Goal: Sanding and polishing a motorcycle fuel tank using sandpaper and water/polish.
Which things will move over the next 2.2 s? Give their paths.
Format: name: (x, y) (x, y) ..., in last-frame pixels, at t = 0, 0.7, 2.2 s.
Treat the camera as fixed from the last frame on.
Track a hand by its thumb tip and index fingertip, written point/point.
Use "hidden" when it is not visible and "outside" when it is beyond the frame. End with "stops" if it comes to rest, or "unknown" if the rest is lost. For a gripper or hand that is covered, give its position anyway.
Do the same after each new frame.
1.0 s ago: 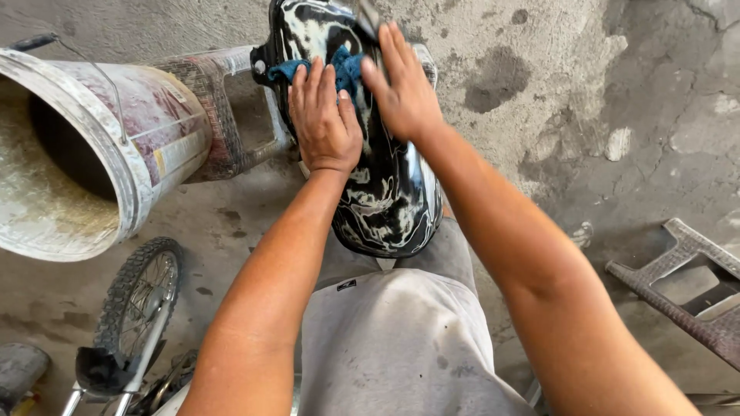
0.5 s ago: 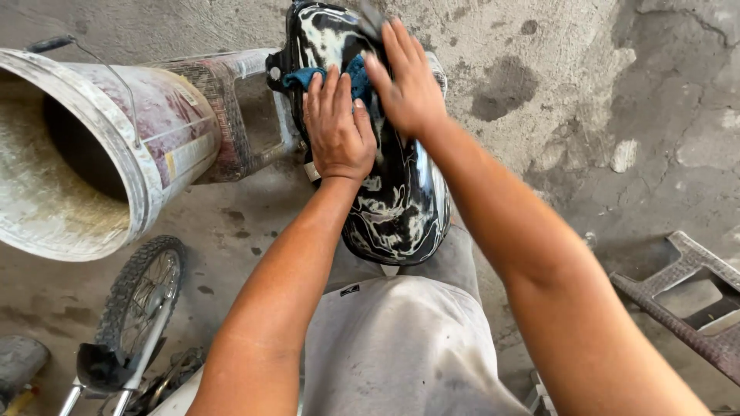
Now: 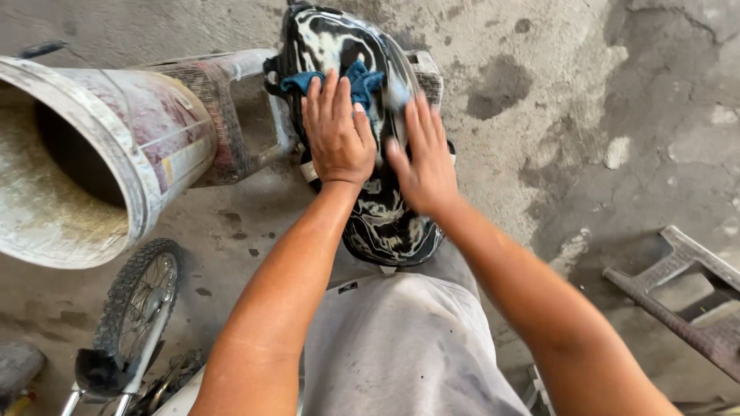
small grey sandpaper piece: (398, 96) (381, 65) (398, 164)
right hand: (391, 143)/(413, 99) (378, 107)/(399, 64) (397, 225)/(416, 173)

